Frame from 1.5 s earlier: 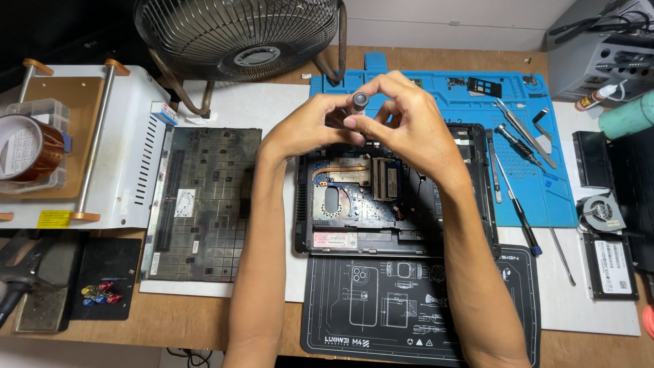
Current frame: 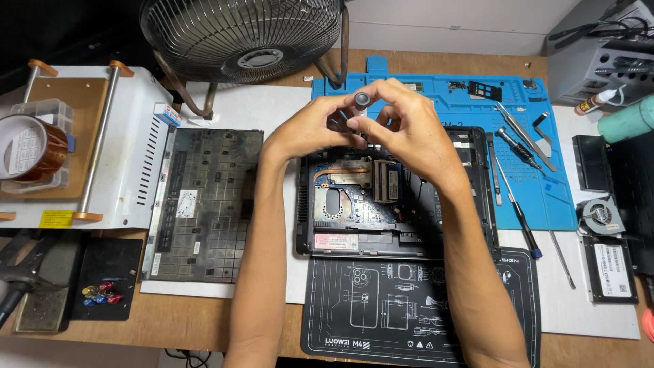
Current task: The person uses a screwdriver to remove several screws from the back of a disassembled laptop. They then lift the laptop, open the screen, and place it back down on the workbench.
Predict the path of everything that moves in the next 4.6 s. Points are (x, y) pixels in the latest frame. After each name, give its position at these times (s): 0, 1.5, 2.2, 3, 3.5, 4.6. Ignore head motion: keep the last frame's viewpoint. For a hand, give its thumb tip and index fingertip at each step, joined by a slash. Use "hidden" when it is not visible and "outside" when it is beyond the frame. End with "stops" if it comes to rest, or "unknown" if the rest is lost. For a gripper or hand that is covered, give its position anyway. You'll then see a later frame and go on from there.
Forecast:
black and silver precision screwdriver: (360, 112) (362, 113) (366, 104) (421, 84) (483, 69) (483, 71)
left hand: (369, 145)/(377, 119) (362, 147)/(369, 131) (356, 153)/(352, 137) (354, 132)/(358, 133) (361, 126)/(369, 128) (364, 98)/(385, 100)
right hand: (349, 121)/(355, 111) (357, 119)/(352, 102) (357, 114)/(356, 92) (419, 78)/(425, 61) (488, 60)/(503, 43) (483, 60)/(500, 43)

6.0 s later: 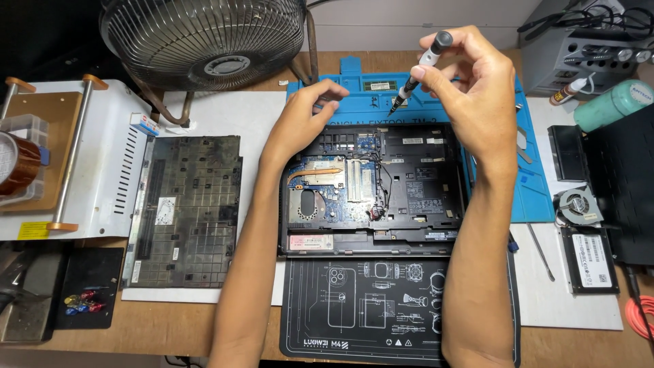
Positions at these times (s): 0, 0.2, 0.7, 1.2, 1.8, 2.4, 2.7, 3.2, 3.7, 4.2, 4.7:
black and silver precision screwdriver: (417, 76) (393, 78) (339, 90) stops
left hand: (337, 102)/(349, 98) (329, 103)/(343, 97) (344, 110)/(333, 113) (347, 116)/(353, 108) (347, 114)/(359, 99) (347, 116)/(357, 102) (355, 119)/(333, 113) (343, 111)/(356, 98) (346, 110)/(353, 92) (353, 107)/(349, 98) (357, 110)/(339, 103)
right hand: (417, 66)/(425, 48) (390, 72)/(399, 58) (336, 97)/(337, 59) (343, 100)/(336, 77) (345, 100)/(337, 76) (341, 101)/(334, 75) (338, 105)/(331, 76) (343, 105)/(334, 74) stops

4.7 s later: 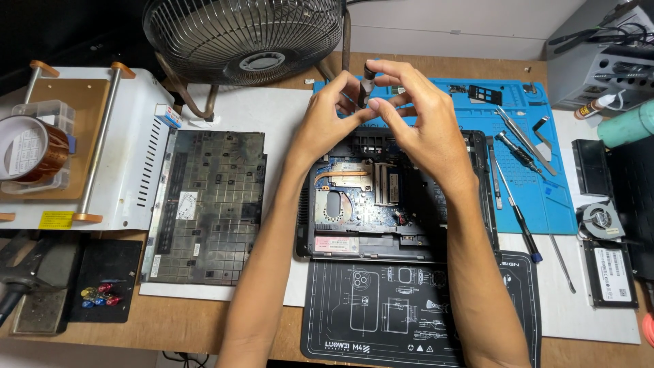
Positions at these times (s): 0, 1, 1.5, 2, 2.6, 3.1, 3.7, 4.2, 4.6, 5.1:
black and silver precision screwdriver: (365, 91) (364, 91) (365, 91) (366, 92) (365, 93) (370, 102) (403, 88) (461, 68) (473, 68) (435, 76)
left hand: (380, 109)/(361, 101) (381, 111)/(354, 106) (374, 107)/(354, 106) (373, 112)/(355, 111) (373, 115)/(356, 112) (369, 135)/(361, 119) (359, 121)/(363, 121) (379, 113)/(380, 114) (391, 99)/(396, 101) (381, 106)/(392, 86)
right hand: (374, 102)/(368, 66) (371, 103)/(365, 67) (373, 101)/(367, 65) (373, 99)/(369, 64) (373, 100)/(368, 72) (370, 93)/(393, 70) (411, 71)/(445, 46) (486, 46)/(562, 2) (497, 45)/(540, 28) (451, 54)/(482, 35)

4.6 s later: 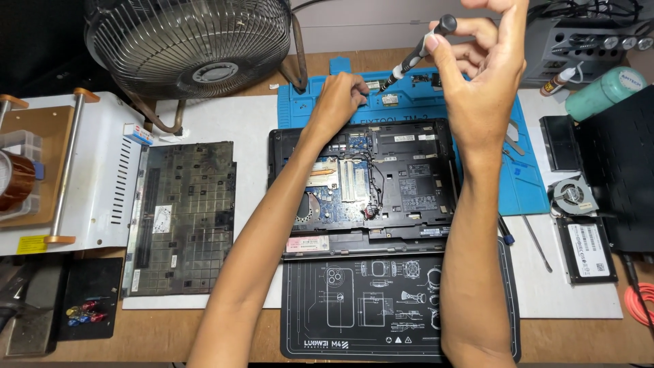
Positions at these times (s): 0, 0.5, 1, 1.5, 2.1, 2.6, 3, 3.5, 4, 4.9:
black and silver precision screwdriver: (414, 58) (379, 70) (312, 87) (249, 92) (257, 91) stops
left hand: (362, 95)/(367, 97) (345, 104)/(354, 84) (324, 105)/(317, 100) (262, 103)/(261, 96) (270, 104)/(272, 98) stops
right hand: (433, 33)/(468, 13) (392, 47)/(415, 25) (317, 81)/(322, 63) (342, 74)/(345, 61) outside (334, 46)/(330, 22) (313, 84)/(311, 61) (315, 112)/(317, 84) (315, 113)/(317, 84) (311, 117)/(312, 88)

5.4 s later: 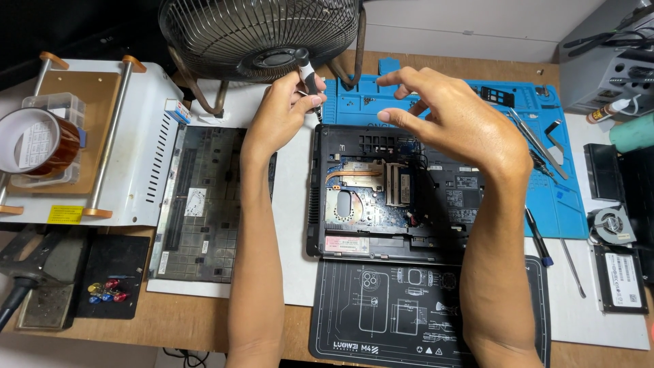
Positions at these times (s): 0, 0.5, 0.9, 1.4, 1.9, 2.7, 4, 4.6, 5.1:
left hand: (321, 96)/(324, 90) (330, 99)/(330, 93) (326, 101)/(331, 94) (325, 103)/(327, 96) (329, 100)/(338, 82) (334, 100)/(333, 82) (335, 104)/(335, 87) (324, 100)/(335, 87) (330, 104)/(334, 87)
right hand: (383, 115)/(379, 86) (339, 113)/(331, 50) (331, 118)/(318, 54) (330, 119)/(317, 56) (333, 121)/(318, 56) (330, 121)/(316, 57) (333, 120)/(320, 55) stops

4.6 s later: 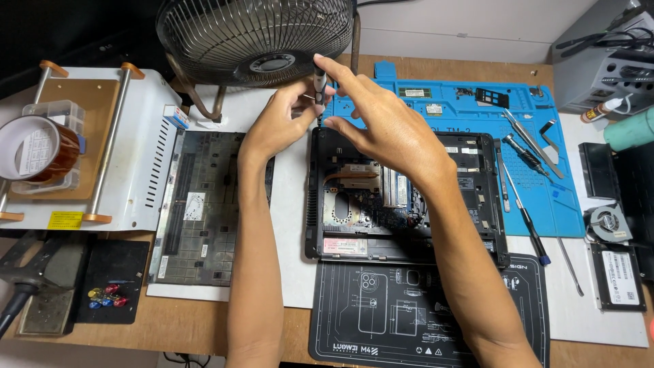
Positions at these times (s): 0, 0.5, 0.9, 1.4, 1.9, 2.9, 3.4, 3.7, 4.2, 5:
left hand: (322, 103)/(332, 90) (327, 107)/(331, 91) (334, 108)/(312, 102) (328, 109)/(315, 102) (325, 103)/(330, 95) (336, 102)/(312, 95) (333, 110)/(313, 104) (321, 104)/(336, 95) (329, 110)/(324, 97) (328, 112)/(331, 105)
right hand: (330, 124)/(317, 59) (330, 124)/(318, 59) (328, 126)/(318, 60) (326, 126)/(316, 59) (326, 126)/(318, 59) (327, 128)/(314, 63) (328, 127)/(314, 62) (329, 126)/(315, 61) (329, 128)/(316, 61) (329, 125)/(321, 72)

